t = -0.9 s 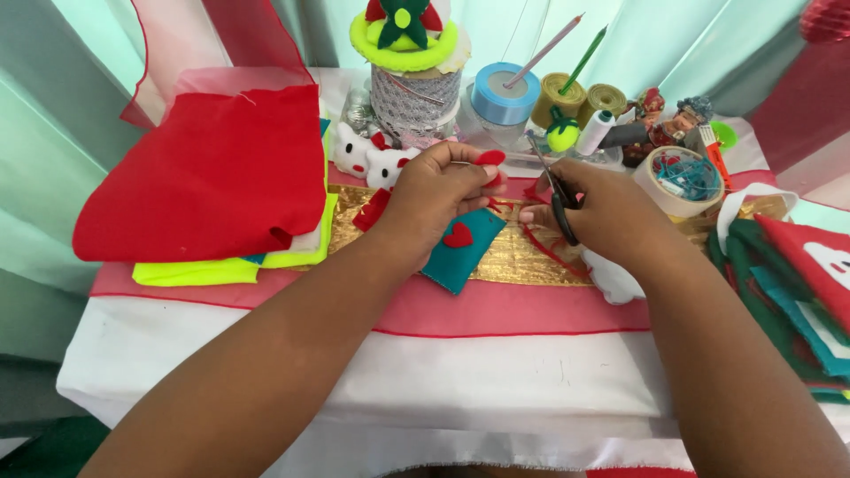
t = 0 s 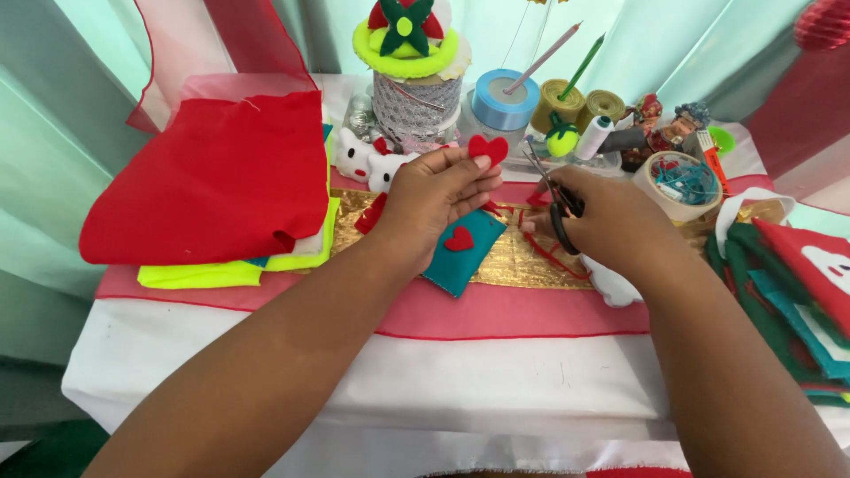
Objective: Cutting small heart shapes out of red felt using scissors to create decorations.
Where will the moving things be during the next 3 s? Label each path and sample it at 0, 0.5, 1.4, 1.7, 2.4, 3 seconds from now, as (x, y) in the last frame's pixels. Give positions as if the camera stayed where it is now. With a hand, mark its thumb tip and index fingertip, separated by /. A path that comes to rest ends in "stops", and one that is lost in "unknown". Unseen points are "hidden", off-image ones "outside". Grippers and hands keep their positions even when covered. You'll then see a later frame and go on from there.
small red felt heart: (487, 150) (478, 131) (477, 162) (477, 144) stops
black-handled scissors: (556, 198) (554, 197) (549, 209) (543, 213) (530, 206) (522, 208)
left hand: (486, 160)/(487, 153) (465, 142)/(463, 135) (470, 154)/(475, 144) (468, 143)/(466, 111) (470, 135)/(461, 113) (469, 135)/(462, 120)
right hand: (533, 222)/(540, 190) (542, 223)/(548, 184) (535, 232)/(529, 177) (524, 243)/(515, 173) (515, 227)/(505, 179) (507, 231)/(495, 182)

